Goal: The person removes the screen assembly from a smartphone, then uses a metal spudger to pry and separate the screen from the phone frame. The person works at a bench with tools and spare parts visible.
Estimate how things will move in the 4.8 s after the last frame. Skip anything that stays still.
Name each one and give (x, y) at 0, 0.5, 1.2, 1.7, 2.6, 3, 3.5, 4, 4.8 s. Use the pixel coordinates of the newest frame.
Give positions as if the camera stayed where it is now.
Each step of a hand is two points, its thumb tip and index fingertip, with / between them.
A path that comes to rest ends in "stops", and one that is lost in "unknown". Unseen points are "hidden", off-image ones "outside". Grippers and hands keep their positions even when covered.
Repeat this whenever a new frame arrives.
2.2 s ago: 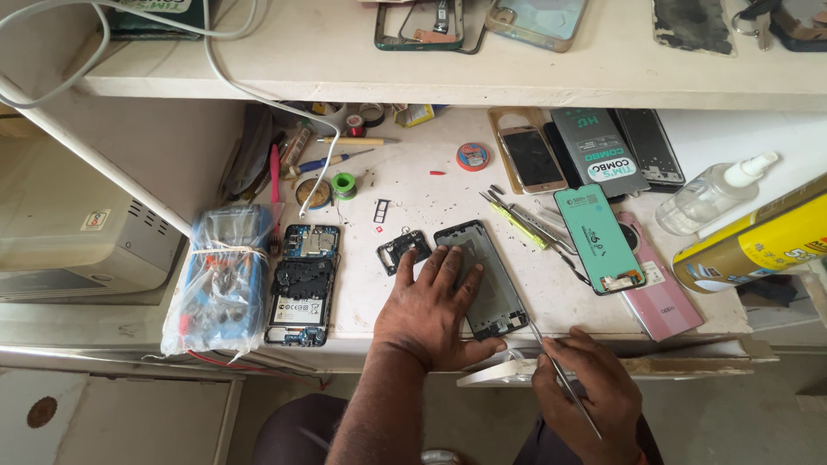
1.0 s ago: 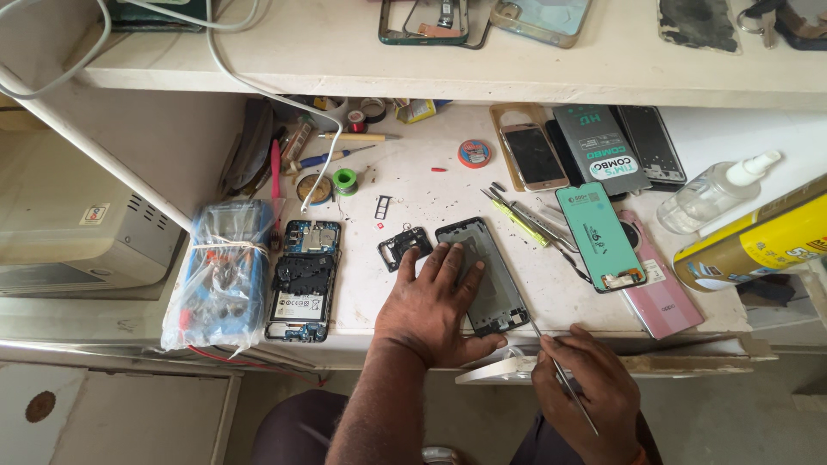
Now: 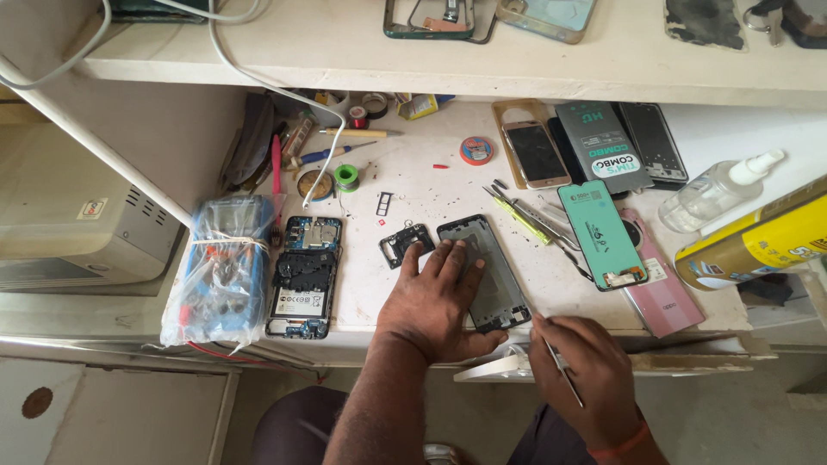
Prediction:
metal tweezers: (556, 359) (525, 290) (563, 374) (544, 334) (521, 259) (522, 253) (515, 244) (510, 249) (504, 247)
right hand: (537, 343)/(540, 320) (508, 282)/(509, 261) (543, 365)/(547, 340) (524, 314)/(528, 295) (498, 245)/(500, 234) (500, 237)/(503, 228) (497, 229)/(501, 223) (487, 234)/(491, 226) (482, 239)/(483, 227)

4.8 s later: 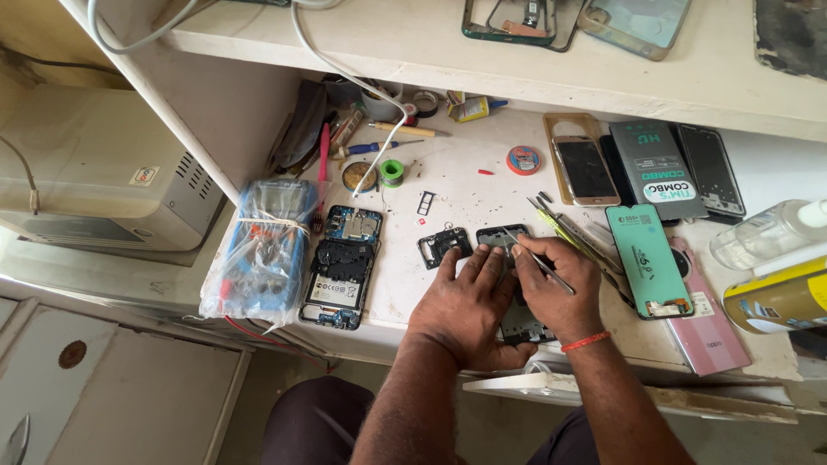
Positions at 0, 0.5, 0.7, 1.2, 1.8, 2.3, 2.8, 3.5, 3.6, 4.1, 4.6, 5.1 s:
metal tweezers: (540, 262) (540, 263) (536, 263) (542, 266) (543, 264) (540, 265) (549, 261) (561, 293) (573, 313) (625, 374) (630, 309) (612, 311)
right hand: (518, 251)/(520, 239) (518, 250)/(521, 240) (515, 249)/(518, 240) (522, 249)/(525, 240) (521, 249)/(523, 240) (518, 250)/(521, 240) (533, 246)/(537, 236) (545, 270)/(549, 261) (553, 288)/(557, 280) (591, 353)/(590, 349) (594, 313)/(595, 320) (584, 314)/(582, 322)

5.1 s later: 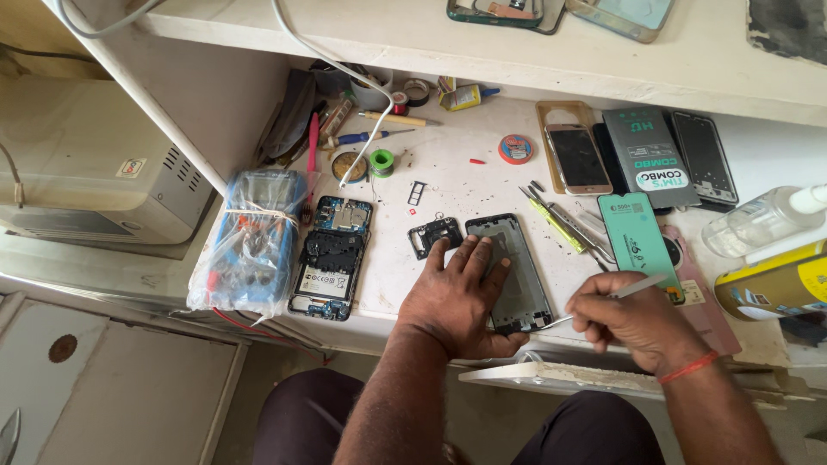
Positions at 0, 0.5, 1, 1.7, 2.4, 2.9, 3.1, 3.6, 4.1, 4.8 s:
metal tweezers: (605, 300) (585, 310) (574, 315) (566, 372) (558, 387) (546, 392) (540, 381) (535, 373) (539, 368) (554, 383)
right hand: (576, 303)/(575, 311) (555, 310)/(554, 318) (545, 319)/(540, 323) (535, 361)/(534, 346) (527, 370)/(528, 352) (519, 372)/(520, 356) (516, 365)/(517, 347) (509, 351)/(511, 331) (511, 349)/(513, 332) (523, 365)/(525, 349)

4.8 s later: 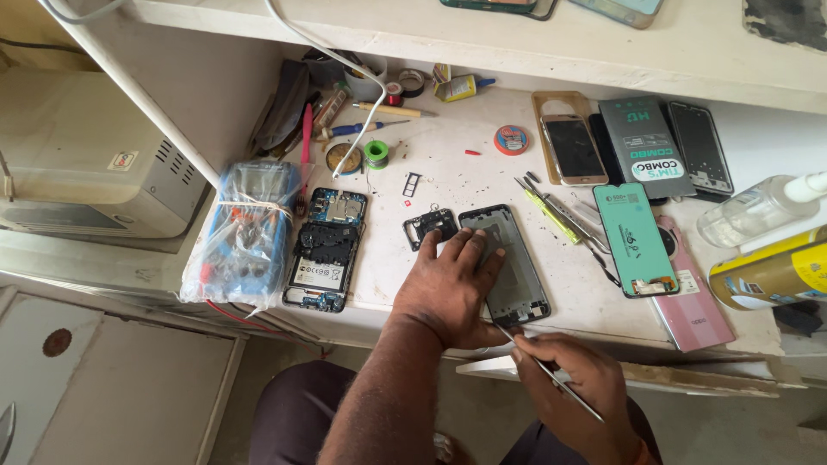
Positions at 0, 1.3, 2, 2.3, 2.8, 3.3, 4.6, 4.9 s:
metal tweezers: (549, 373) (596, 369) (596, 347) (570, 331) (627, 345) (620, 365) (593, 313) (594, 320)
left hand: (504, 337)/(496, 249) (520, 347)/(491, 248) (506, 310)/(493, 261) (507, 315)/(484, 271) (506, 314)/(502, 267) stops
right hand: (518, 356)/(521, 340) (560, 347)/(571, 326) (570, 315)/(574, 294) (555, 309)/(556, 282) (607, 310)/(604, 299) (635, 358)/(622, 357) (578, 298)/(586, 280) (577, 305)/(580, 287)

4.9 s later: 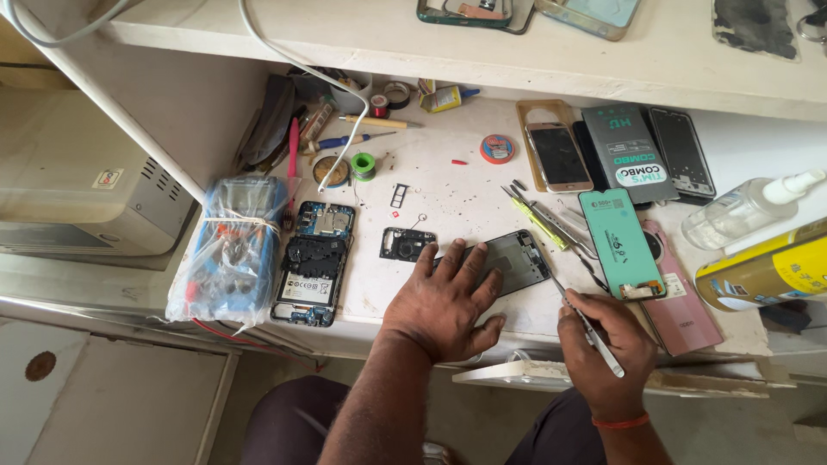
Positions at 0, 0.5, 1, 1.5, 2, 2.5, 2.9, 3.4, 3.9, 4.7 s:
metal tweezers: (585, 325) (582, 328) (583, 330) (579, 327) (581, 328) (579, 331) (578, 332) (576, 330) (566, 306) (565, 309)
left hand: (501, 321)/(494, 271) (499, 321)/(492, 274) (501, 321)/(492, 272) (490, 309)/(490, 272) (487, 306)/(491, 270) (487, 307)/(491, 270) (487, 309)/(491, 271) (487, 313)/(492, 270) (486, 310)/(491, 272) (482, 308)/(487, 270)
right hand: (568, 311)/(570, 293) (567, 312)/(571, 295) (566, 312)/(569, 296) (563, 311)/(568, 296) (565, 313)/(570, 295) (563, 314)/(567, 298) (562, 313)/(566, 297) (562, 312)/(566, 295) (552, 293)/(559, 278) (552, 295)/(558, 279)

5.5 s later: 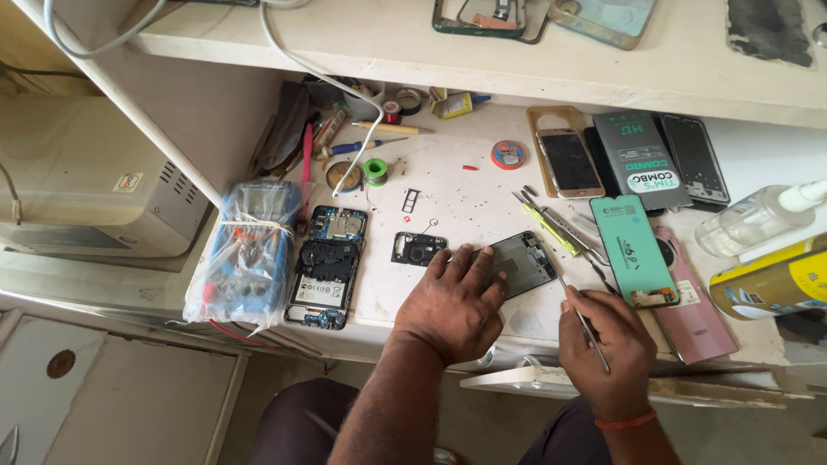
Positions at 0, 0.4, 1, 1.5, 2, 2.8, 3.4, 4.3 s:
metal tweezers: (583, 324) (568, 291) (574, 298) (564, 283) (582, 316) (579, 326) (584, 330) (576, 327)
right hand: (565, 303)/(571, 287) (553, 277)/(556, 259) (557, 286)/(560, 268) (548, 267)/(549, 253) (565, 300)/(571, 284) (564, 306)/(569, 292) (569, 311)/(574, 300) (564, 302)/(567, 297)

